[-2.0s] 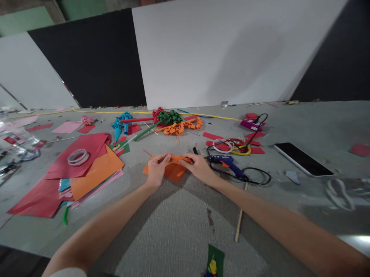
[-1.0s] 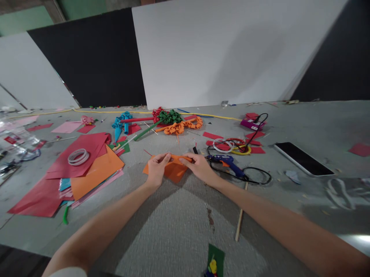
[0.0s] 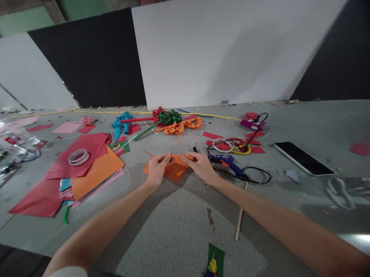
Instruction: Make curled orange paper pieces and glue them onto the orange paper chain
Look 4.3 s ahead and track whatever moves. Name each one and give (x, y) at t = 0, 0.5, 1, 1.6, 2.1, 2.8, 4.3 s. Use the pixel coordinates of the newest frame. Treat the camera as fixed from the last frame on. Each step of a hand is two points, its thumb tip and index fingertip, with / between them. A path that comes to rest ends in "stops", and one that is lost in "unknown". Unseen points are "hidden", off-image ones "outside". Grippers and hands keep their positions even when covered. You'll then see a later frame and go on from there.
curled orange paper piece: (177, 159) (177, 159) (178, 159) (179, 160) (180, 159) (185, 164) (184, 163)
left hand: (171, 155)/(172, 155) (171, 155)/(172, 155) (172, 155)/(173, 156) (173, 156)/(174, 157) (173, 156)/(174, 157) (184, 164)/(185, 173) (185, 167)/(185, 177)
right hand: (181, 158)/(180, 162) (181, 158)/(183, 163) (184, 155)/(188, 163) (185, 155)/(190, 164) (186, 154)/(194, 165) (190, 150)/(190, 156) (185, 156)/(189, 165)

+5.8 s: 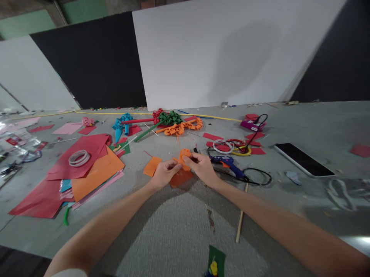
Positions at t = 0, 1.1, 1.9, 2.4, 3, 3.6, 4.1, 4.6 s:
curled orange paper piece: (183, 160) (172, 147) (177, 148) (194, 167) (192, 166) (185, 167) (188, 170) (193, 174)
blue hot glue gun: (228, 162) hidden (234, 154) (229, 152) (223, 157) (211, 164) (220, 163) (222, 161)
left hand: (183, 164)/(181, 171) (170, 155)/(170, 157) (175, 158)/(174, 162) (185, 172)/(184, 174) (184, 169)/(182, 171) (183, 165)/(184, 168) (190, 171)/(189, 173) (192, 174)/(194, 176)
right hand: (183, 157)/(188, 165) (205, 145)/(209, 156) (227, 157)/(230, 164) (209, 159)/(212, 160) (203, 164)/(210, 165) (193, 171)/(200, 172) (198, 168)/(199, 168) (200, 167)/(201, 166)

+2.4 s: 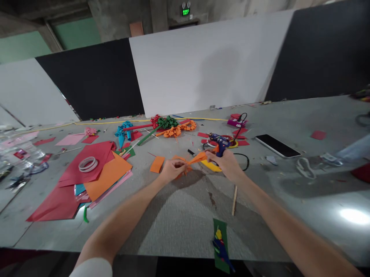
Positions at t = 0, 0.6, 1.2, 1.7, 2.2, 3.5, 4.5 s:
blue hot glue gun: (220, 142) (216, 146) (208, 153) (214, 151) (215, 149) (219, 149) (215, 148)
left hand: (187, 164)/(187, 167) (187, 161)/(185, 164) (186, 158)/(186, 162) (192, 162)/(191, 165) (194, 165)/(195, 167) (194, 164)/(190, 173) (187, 161)/(187, 166)
right hand: (206, 151)/(208, 152) (201, 155)/(207, 157) (194, 162)/(200, 163) (198, 158)/(199, 160) (200, 158)/(200, 159) (202, 157)/(205, 160) (206, 153)/(214, 154)

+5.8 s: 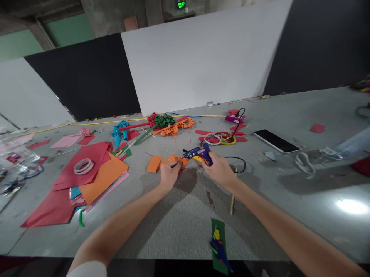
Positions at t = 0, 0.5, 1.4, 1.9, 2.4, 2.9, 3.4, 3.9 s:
blue hot glue gun: (199, 152) (202, 150) (211, 144) (211, 145) (199, 153) (199, 154) (206, 147) (221, 140)
left hand: (183, 161)/(185, 167) (182, 160)/(184, 166) (179, 158)/(181, 164) (175, 157)/(177, 160) (177, 157)/(178, 166) stops
right hand: (202, 160)/(203, 157) (205, 157)/(205, 156) (215, 152)/(215, 151) (205, 153)/(215, 153) (202, 161)/(203, 158) (203, 161)/(203, 157) (210, 154)/(211, 152) (223, 148)/(226, 147)

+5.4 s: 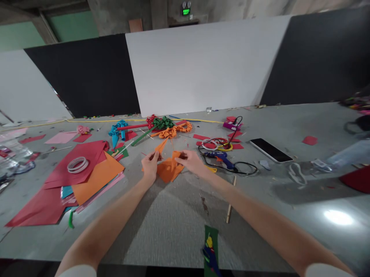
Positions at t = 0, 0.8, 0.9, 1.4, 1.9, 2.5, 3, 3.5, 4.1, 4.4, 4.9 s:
curled orange paper piece: (160, 148) (169, 151) (169, 152) (171, 154) (170, 156) stops
curled orange paper piece: (176, 158) (180, 146) (180, 147) (181, 149) (177, 154) stops
left hand: (159, 151)/(160, 154) (166, 154)/(167, 159) (167, 154)/(168, 160) (169, 155)/(170, 160) (171, 156)/(171, 162) (172, 157)/(173, 161) (170, 157)/(171, 161) (171, 157)/(172, 162) (171, 157)/(172, 162) (170, 157)/(170, 162) (174, 159)/(171, 162)
right hand: (174, 159)/(176, 159) (184, 145)/(178, 144) (184, 146)/(178, 141) (182, 152)/(176, 146) (181, 157)/(174, 153) (179, 159)/(173, 155) (180, 159)/(173, 155) (179, 159)/(173, 156) (179, 160)/(173, 156) (179, 160)/(173, 156) (177, 161)/(172, 153)

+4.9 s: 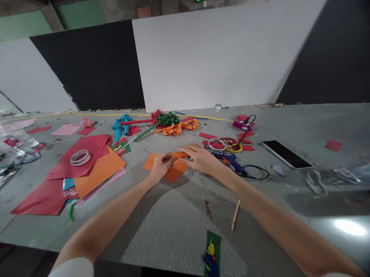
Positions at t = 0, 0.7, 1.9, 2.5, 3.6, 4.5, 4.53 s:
left hand: (177, 158)/(174, 160) (179, 160)/(176, 161) (170, 153)/(169, 155) (178, 159)/(178, 159) stops
right hand: (180, 160)/(176, 151) (179, 155)/(178, 158) (184, 149)/(184, 148) (180, 156)/(181, 158) (180, 153)/(180, 159) (175, 157)/(179, 162) (175, 157)/(179, 162)

